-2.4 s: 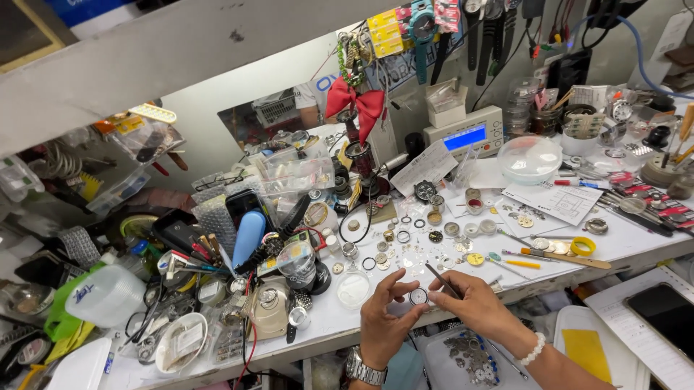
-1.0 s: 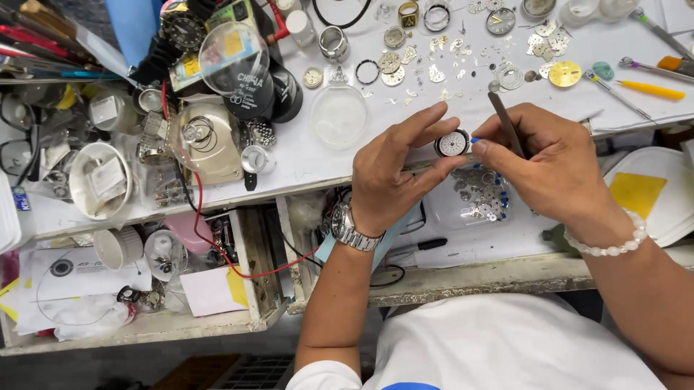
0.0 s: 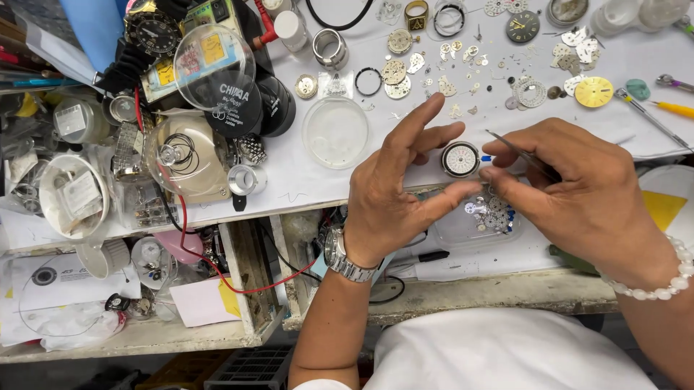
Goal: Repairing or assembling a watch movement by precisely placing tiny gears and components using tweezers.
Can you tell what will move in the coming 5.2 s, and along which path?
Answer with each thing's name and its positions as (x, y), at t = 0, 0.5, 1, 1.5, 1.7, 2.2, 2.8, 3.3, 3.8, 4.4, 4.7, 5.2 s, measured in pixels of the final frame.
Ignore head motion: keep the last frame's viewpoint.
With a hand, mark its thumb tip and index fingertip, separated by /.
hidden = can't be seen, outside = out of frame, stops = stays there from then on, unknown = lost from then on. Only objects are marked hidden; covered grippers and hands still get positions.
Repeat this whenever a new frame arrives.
metal tweezers: (539, 165) (537, 159) (619, 191) (581, 230) (567, 223) (546, 173) (538, 171) (536, 171) (538, 170) (537, 170) (546, 167) (548, 222)
left hand: (478, 181)/(434, 107) (467, 164)/(437, 101) (477, 167)/(436, 102) (483, 170)/(433, 98) (477, 168)/(432, 105) (474, 172)/(435, 104) (472, 173)/(437, 104) (469, 170)/(428, 98) (471, 168)/(432, 97) stops
right hand: (491, 168)/(494, 150) (494, 163)/(494, 146) (649, 168)/(621, 145) (555, 212)/(571, 179) (515, 198)/(521, 183) (505, 154)/(505, 140) (487, 163)/(492, 148) (489, 160)/(489, 148) (487, 162)/(490, 146) (488, 160)/(490, 148) (500, 166)/(505, 135) (511, 204)/(519, 176)

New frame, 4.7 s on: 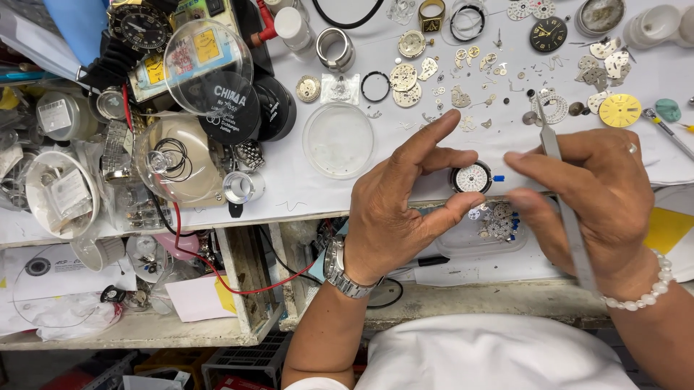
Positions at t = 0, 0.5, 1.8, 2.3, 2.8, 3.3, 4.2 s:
metal tweezers: (564, 197) (561, 256) (590, 255) (556, 219) stops
left hand: (484, 195)/(448, 124) (486, 191)/(446, 126) (491, 192)/(451, 126) (487, 203)/(459, 151) stops
right hand: (514, 191)/(522, 158) (523, 232)/(534, 204) (544, 229)/(547, 198) (506, 185)/(508, 181) (500, 188)/(508, 181) stops

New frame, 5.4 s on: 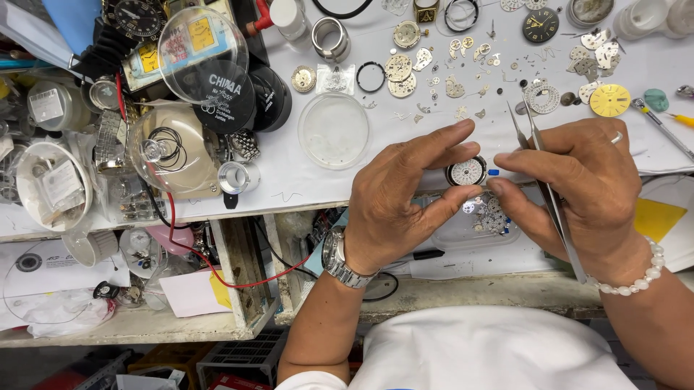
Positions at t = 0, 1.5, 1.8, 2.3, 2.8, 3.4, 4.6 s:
metal tweezers: (550, 195) (549, 196) (546, 195) (547, 196) (548, 192) (561, 198) (564, 242)
right hand: (495, 172)/(502, 161) (494, 174)/(501, 163) (497, 173)/(501, 165) (496, 171)/(498, 166) (497, 174)/(501, 160) (523, 173)/(536, 146) (504, 190)/(502, 192)

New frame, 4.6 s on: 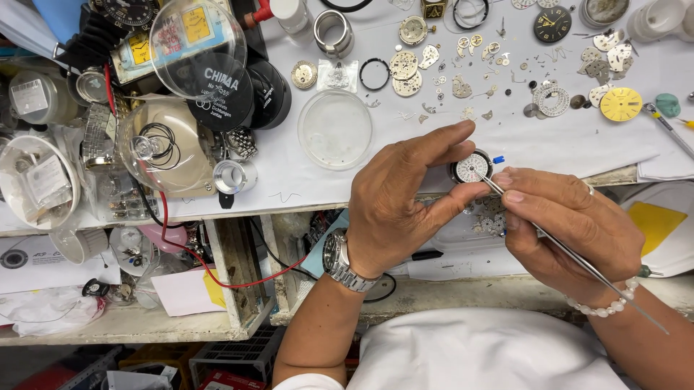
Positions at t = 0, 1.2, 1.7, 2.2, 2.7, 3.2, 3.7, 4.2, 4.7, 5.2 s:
metal tweezers: (573, 253) (544, 253) (556, 248) (566, 243) (574, 239) (574, 241) (554, 242) (552, 242) stops
left hand: (489, 186)/(463, 135) (483, 185)/(469, 149) (485, 184)/(468, 147) (475, 183)/(471, 137) (471, 181)/(463, 113) (464, 179)/(462, 110) (464, 180)/(463, 120) (484, 185)/(461, 123) (462, 181)/(464, 125) (475, 179)/(465, 122)

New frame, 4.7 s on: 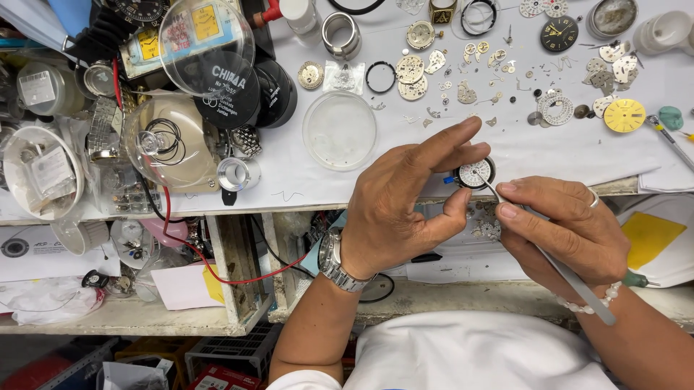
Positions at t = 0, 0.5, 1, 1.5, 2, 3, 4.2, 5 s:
round watch movement with black rim and blue stem: (474, 172) (475, 171) (475, 171) (474, 169) (472, 170) (468, 172) (471, 169) (485, 181)
metal tweezers: (544, 250) (547, 253) (549, 255) (585, 238) (592, 265) (568, 263) (620, 257) (574, 220)
small white day disc: (474, 172) (475, 171) (475, 171) (473, 169) (472, 169) (474, 169) (537, 143) (537, 143)
left hand: (464, 186)/(468, 132) (477, 185)/(469, 129) (479, 184)/(469, 129) (483, 181)/(463, 126) (486, 184)/(457, 124) (481, 183)/(455, 126) (459, 185)/(451, 118) (496, 201)/(453, 118)
right hand: (508, 213)/(505, 211) (511, 211)/(507, 213) (512, 212)/(509, 212) (539, 188)/(541, 182) (534, 208)/(546, 198) (514, 211)/(513, 204) (576, 203)/(577, 198) (531, 193)/(540, 171)

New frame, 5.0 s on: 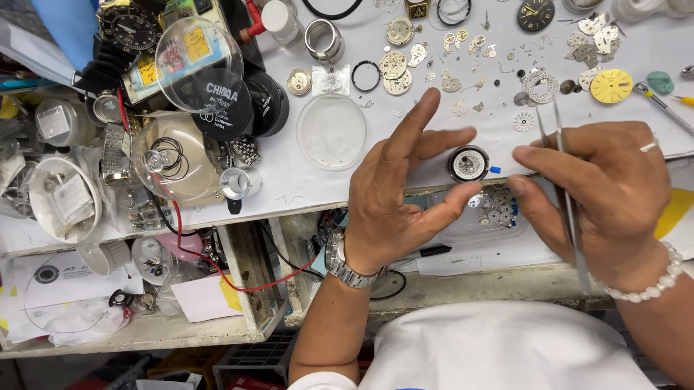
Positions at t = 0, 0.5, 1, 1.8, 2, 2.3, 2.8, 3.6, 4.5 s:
metal tweezers: (565, 195) (545, 195) (548, 197) (544, 196) (545, 196) (548, 194) (582, 243) (570, 237) (547, 183)
right hand: (520, 173)/(527, 150) (495, 170)/(502, 158) (497, 171)/(502, 154) (494, 167)/(497, 153) (496, 167)/(496, 151) (496, 168)/(504, 152) (521, 202)/(520, 191) (510, 197)/(506, 188) (505, 156)/(506, 140)

